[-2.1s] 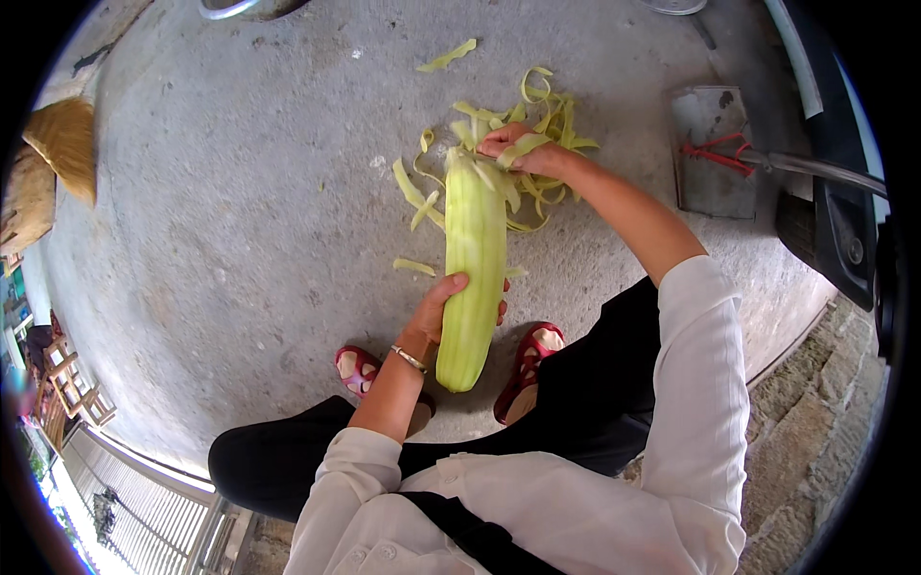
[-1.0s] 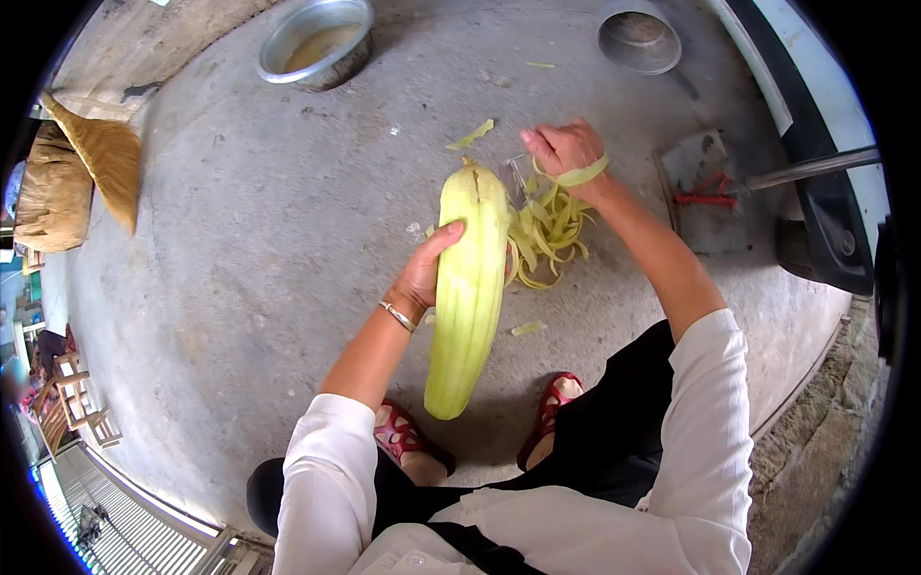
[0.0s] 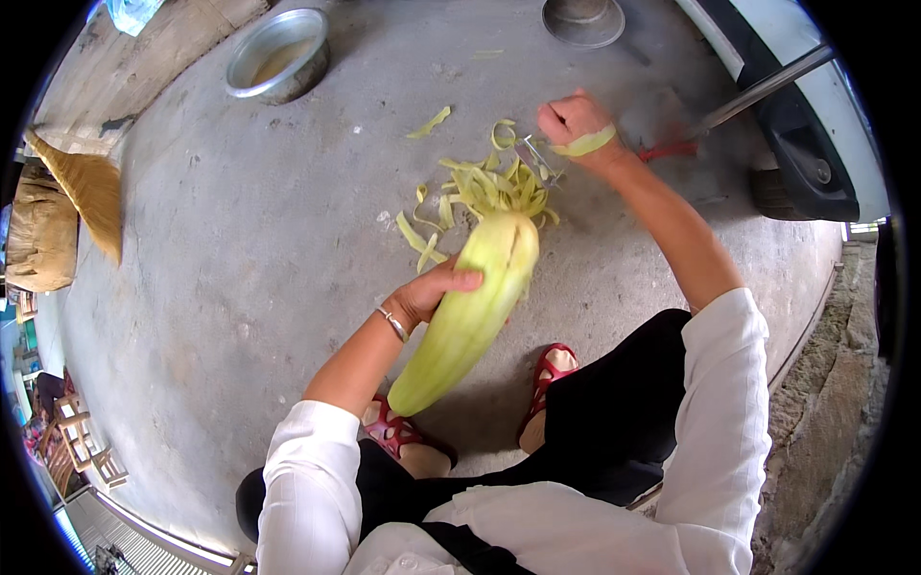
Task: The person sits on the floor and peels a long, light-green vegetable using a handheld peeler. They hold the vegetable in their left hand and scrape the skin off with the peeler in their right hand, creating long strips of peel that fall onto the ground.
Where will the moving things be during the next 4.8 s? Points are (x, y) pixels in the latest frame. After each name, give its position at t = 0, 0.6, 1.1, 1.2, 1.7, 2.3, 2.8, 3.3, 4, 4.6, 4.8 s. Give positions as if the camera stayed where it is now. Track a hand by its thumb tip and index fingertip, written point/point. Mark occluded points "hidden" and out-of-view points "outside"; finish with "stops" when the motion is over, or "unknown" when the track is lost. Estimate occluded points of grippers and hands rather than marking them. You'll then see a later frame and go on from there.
long light-green gourd: (469, 312) (443, 295) (438, 299) (431, 302) (431, 304) (430, 306) (429, 308) (435, 304) (433, 296) stops
metal vegetable peeler: (541, 155) (528, 175) (524, 174) (494, 203) (489, 209) (484, 213) (475, 237) (499, 192) (495, 189) (472, 238) (507, 177)
left hand: (476, 268)/(512, 266) (441, 244)/(487, 262) (438, 247)/(482, 265) (441, 245)/(480, 262) (446, 251)/(478, 260) (442, 258)/(479, 262) (452, 260)/(475, 251) (448, 268)/(477, 256) (442, 264)/(471, 250) (439, 256)/(468, 252) (442, 263)/(467, 240)
right hand: (537, 117)/(553, 130) (525, 123)/(546, 138) (525, 124)/(542, 138) (498, 143)/(518, 155) (487, 156)/(505, 165) (491, 157)/(505, 164) (472, 172)/(491, 178) (498, 156)/(513, 161) (492, 145)/(509, 154) (478, 163)/(492, 171) (503, 135)/(517, 148)

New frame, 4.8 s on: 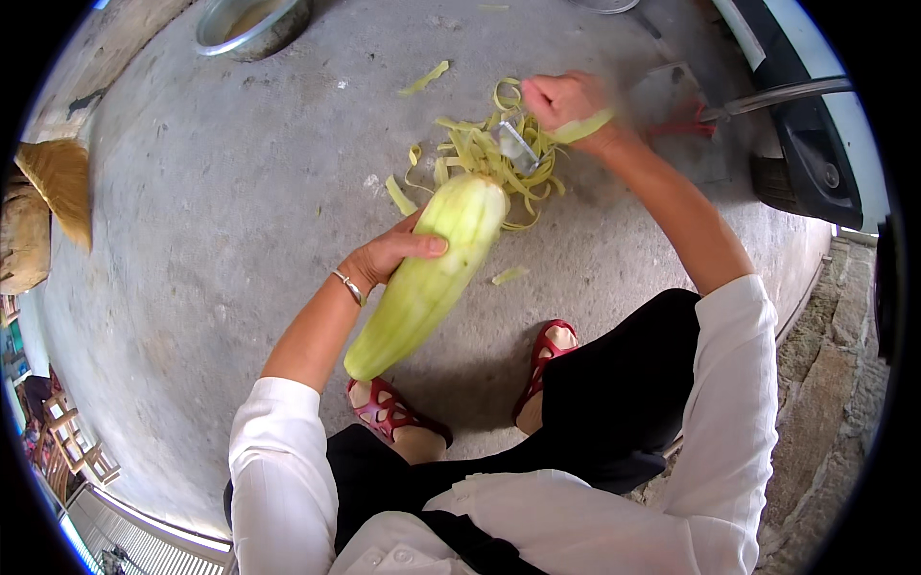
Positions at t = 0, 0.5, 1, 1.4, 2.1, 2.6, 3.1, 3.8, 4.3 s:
long light-green gourd: (430, 276) (428, 275) (422, 280) (420, 277) (421, 266) (433, 221) (435, 200) (422, 227) (430, 257)
metal vegetable peeler: (518, 142) (520, 142) (471, 209) (466, 201) (475, 182) (496, 119) (479, 178) (463, 134) (478, 162)
left hand: (445, 239)/(469, 210) (464, 254)/(467, 195) (466, 242)/(464, 189) (472, 235)/(461, 178) (467, 237)/(450, 182) (456, 180)/(436, 148) (435, 157)/(426, 138) (424, 194)/(442, 169) (453, 231)/(465, 180)
right hand: (517, 96)/(531, 111) (514, 105)/(530, 113) (478, 144)/(497, 150) (480, 130)/(497, 137) (487, 127)/(499, 131) (489, 123)/(476, 134) (434, 154)/(431, 166) (468, 74)/(473, 77) (466, 89)/(484, 94)

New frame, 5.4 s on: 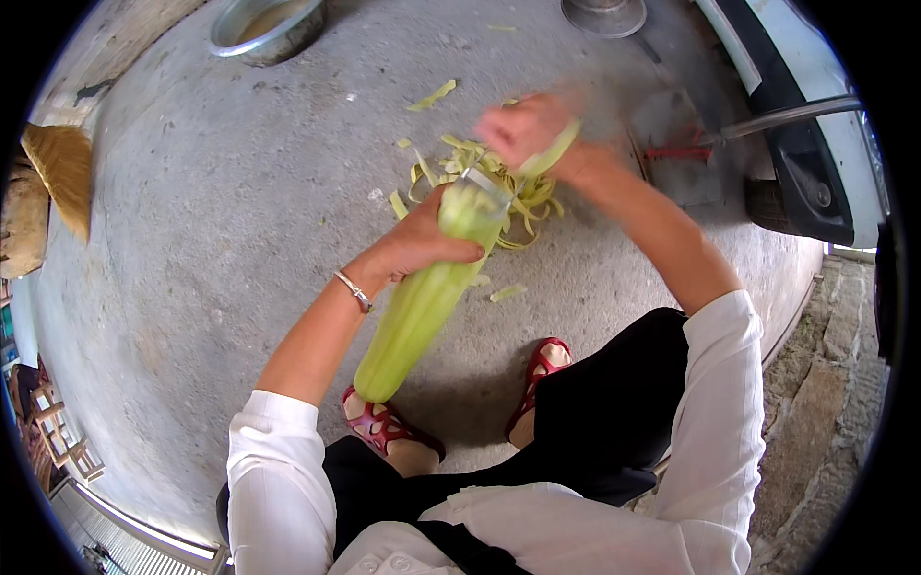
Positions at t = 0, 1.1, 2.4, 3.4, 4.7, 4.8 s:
long light-green gourd: (432, 287) (432, 215) (445, 277) (446, 278) (493, 272) (498, 273)
metal vegetable peeler: (488, 181) (472, 211) (496, 174) (484, 208) (591, 151) (561, 168)
left hand: (484, 254)/(470, 195) (445, 153)/(404, 130) (470, 247)/(477, 214) (481, 254)/(475, 201) (531, 235)/(524, 194) (532, 228)/(526, 195)
right hand: (485, 132)/(501, 136) (449, 213)/(442, 223) (517, 105)/(506, 105) (499, 131)/(492, 137) (586, 122)/(577, 119) (575, 128)/(562, 123)

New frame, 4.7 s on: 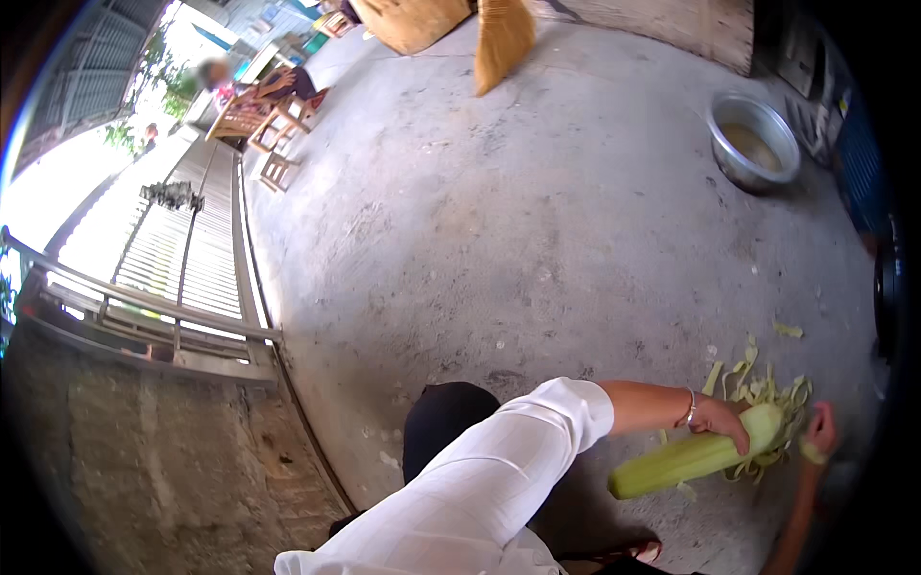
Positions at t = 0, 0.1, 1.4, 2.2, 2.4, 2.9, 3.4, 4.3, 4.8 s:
long light-green gourd: (696, 454) (696, 457) (725, 371) (694, 431) (693, 440) (691, 439) (696, 438) (683, 438) (684, 429)
metal vegetable peeler: (800, 431) (776, 425) (762, 410) (771, 398) (795, 401) (773, 408) (779, 404) (781, 420) (739, 423)
left hand: (739, 455)/(755, 424) (743, 451)/(754, 426) (736, 352)/(746, 367) (710, 417)/(712, 431) (698, 437)/(710, 436) (691, 432)/(702, 442) (698, 437)/(711, 437) (683, 441)/(707, 420) (686, 447)/(720, 406)
right hand: (816, 408)/(813, 400) (807, 405)/(804, 394) (761, 372)/(760, 397) (799, 368)/(801, 385) (820, 373)/(817, 393) (804, 373)/(804, 390) (807, 376)/(808, 394) (804, 388)/(806, 407) (767, 390)/(771, 399)

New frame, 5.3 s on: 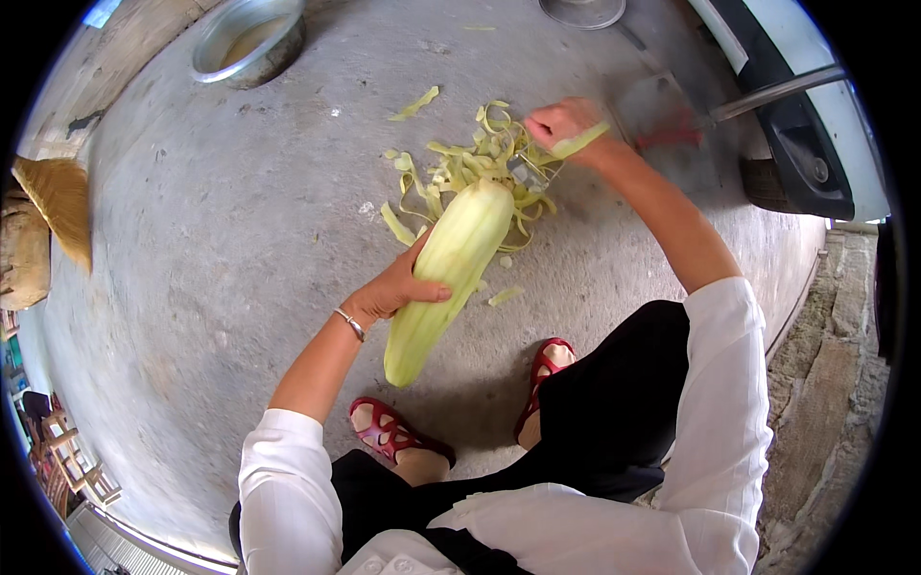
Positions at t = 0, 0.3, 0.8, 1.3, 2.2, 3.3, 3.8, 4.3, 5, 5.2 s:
long light-green gourd: (448, 279) (444, 272) (448, 289) (449, 296) (444, 286) (450, 300) (431, 287) (410, 284) (401, 280) (401, 281)
metal vegetable peeler: (530, 167) (484, 171) (472, 197) (469, 214) (487, 188) (490, 194) (497, 134) (489, 165) (483, 212) (483, 213)
left hand: (454, 293)/(453, 224) (426, 238)/(448, 221) (439, 243)/(477, 231) (459, 252)/(470, 229) (477, 268)/(462, 219) (460, 273)/(473, 234) (461, 263)/(450, 220) (443, 271)/(422, 216) (442, 276)/(434, 219) (443, 276)/(433, 220)
right hand: (522, 125)/(538, 131) (469, 143)/(483, 158) (452, 144)/(485, 152) (461, 144)/(491, 150) (478, 141)/(497, 147) (477, 138)/(507, 143) (512, 123)/(519, 123) (516, 178)/(516, 177) (514, 214)/(524, 215) (508, 218)/(519, 214)

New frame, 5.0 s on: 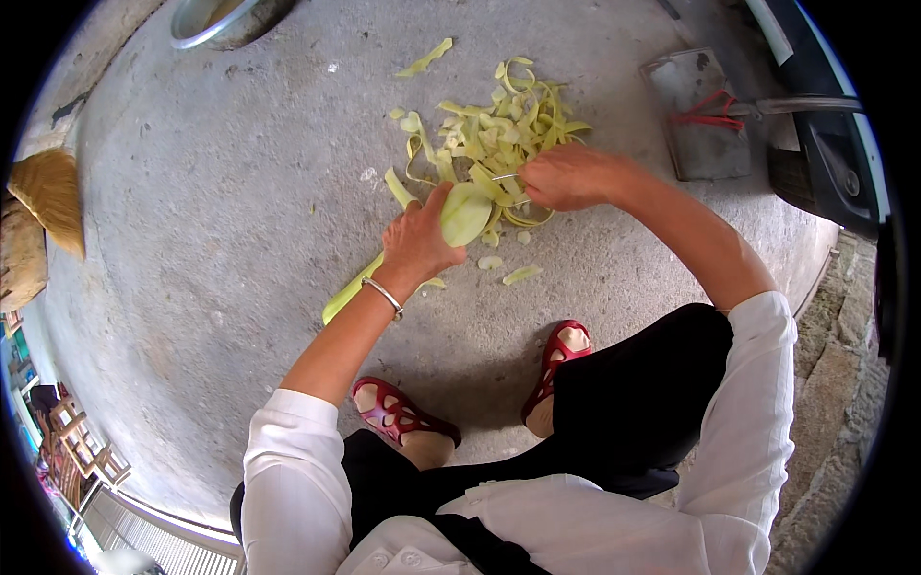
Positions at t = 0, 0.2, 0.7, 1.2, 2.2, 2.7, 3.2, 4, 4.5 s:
metal vegetable peeler: (505, 184) (504, 184) (502, 186) (492, 186) (508, 166) (502, 176) (486, 80) (508, 92) (453, 163)
left hand: (455, 252)/(448, 187) (456, 251)/(447, 188) (460, 248)/(450, 189) (461, 245)/(449, 184) (448, 255)/(454, 193) (446, 262)/(452, 191) (413, 264)/(447, 184) (387, 264)/(430, 181) (395, 259)/(429, 179)
right hand: (540, 189)/(550, 190) (533, 193)/(545, 188) (533, 194)/(545, 190) (534, 195)/(537, 195) (553, 175)/(571, 180) (541, 187)/(549, 192) (509, 100)/(511, 81) (567, 100)/(549, 84) (529, 100)/(507, 94)

